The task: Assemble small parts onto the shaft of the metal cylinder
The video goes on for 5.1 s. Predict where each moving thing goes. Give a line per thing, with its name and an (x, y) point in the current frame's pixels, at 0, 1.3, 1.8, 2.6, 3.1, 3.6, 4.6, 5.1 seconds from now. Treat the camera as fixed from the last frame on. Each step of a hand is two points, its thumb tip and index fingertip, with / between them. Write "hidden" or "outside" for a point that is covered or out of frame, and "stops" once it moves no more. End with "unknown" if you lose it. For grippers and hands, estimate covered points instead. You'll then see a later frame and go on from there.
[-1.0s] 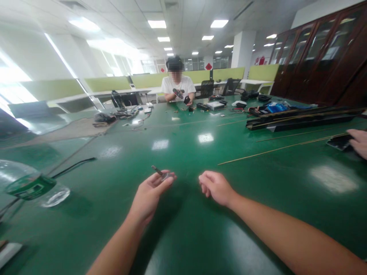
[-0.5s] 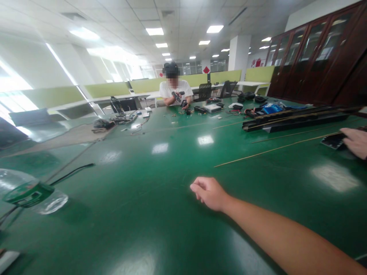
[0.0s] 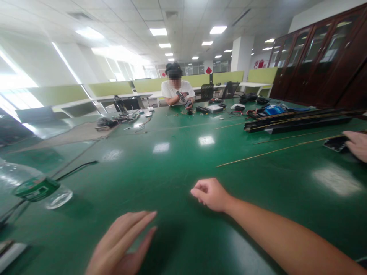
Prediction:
right hand: (191, 192)/(194, 197) (188, 214)/(192, 211) (188, 214)/(192, 211) (196, 192)/(198, 193) (194, 201)/(196, 199) (194, 203)/(195, 199) (194, 203)/(195, 199) (194, 198)/(194, 194)

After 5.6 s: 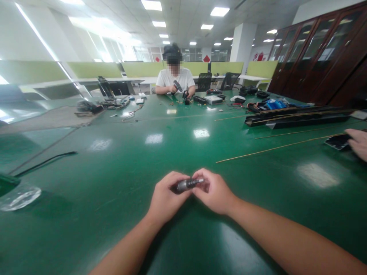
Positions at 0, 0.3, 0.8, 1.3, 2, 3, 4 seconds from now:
left hand: (192, 188)/(192, 183) (192, 189)/(195, 180) (193, 191)/(190, 184) (193, 191)/(190, 183) (193, 190)/(189, 182) (192, 191)/(188, 182) (190, 188)/(185, 178)
right hand: (194, 192)/(192, 184) (194, 190)/(192, 187) (194, 189)/(193, 187) (194, 188)/(193, 186) (195, 187)/(194, 187) (196, 186)/(195, 187) (198, 181)/(199, 181)

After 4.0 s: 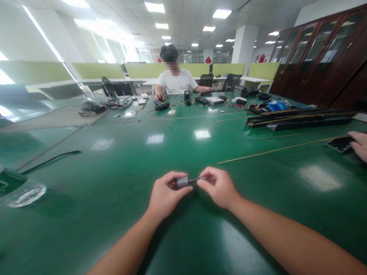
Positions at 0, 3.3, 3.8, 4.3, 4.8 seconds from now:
metal cylinder with shaft: (183, 182) hidden (111, 216) (184, 188) (185, 182)
right hand: (200, 181)/(201, 181) (186, 227)/(187, 218) (188, 216)/(190, 211) (192, 200)/(195, 194) (193, 205)/(199, 201)

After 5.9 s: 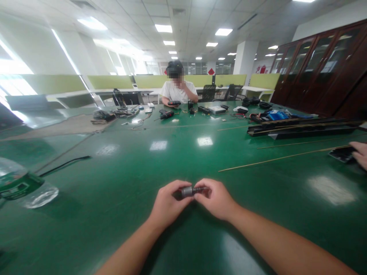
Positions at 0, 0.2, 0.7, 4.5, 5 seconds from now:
right hand: (197, 195)/(194, 191) (196, 193)/(194, 191) (197, 190)/(197, 188) (190, 203)/(199, 216) (189, 205)/(197, 216)

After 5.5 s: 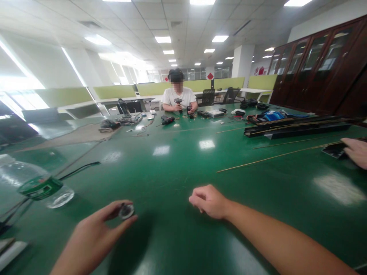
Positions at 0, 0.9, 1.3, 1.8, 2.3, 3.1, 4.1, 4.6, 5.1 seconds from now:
metal cylinder with shaft: (126, 211) (191, 186) (188, 187) (189, 187) (188, 187) (185, 184) (151, 182) hidden hidden
left hand: (147, 211)/(143, 202) (195, 191)/(195, 183) (192, 191)/(192, 182) (193, 192)/(193, 184) (193, 190)/(193, 183) (190, 185)/(189, 182) (152, 183)/(149, 178) unknown
right hand: (189, 199)/(196, 207) (198, 190)/(197, 186) (199, 192)/(197, 179) (198, 192)/(194, 185) (196, 190)/(195, 187) (196, 186)/(197, 186) (201, 172)/(202, 185) (200, 174)/(201, 185) (189, 200)/(198, 207)

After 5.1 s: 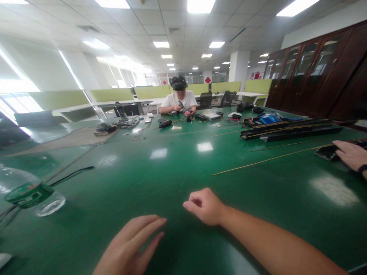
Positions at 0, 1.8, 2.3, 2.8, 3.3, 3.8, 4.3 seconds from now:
metal cylinder with shaft: hidden hidden hidden (129, 206) (172, 194) (170, 195) (169, 189)
right hand: (184, 205)/(194, 212) (182, 218)/(187, 218) (182, 220)/(188, 218) (184, 202)/(191, 209) (195, 190)/(196, 205) (191, 196)/(196, 208) (192, 196)/(196, 207)

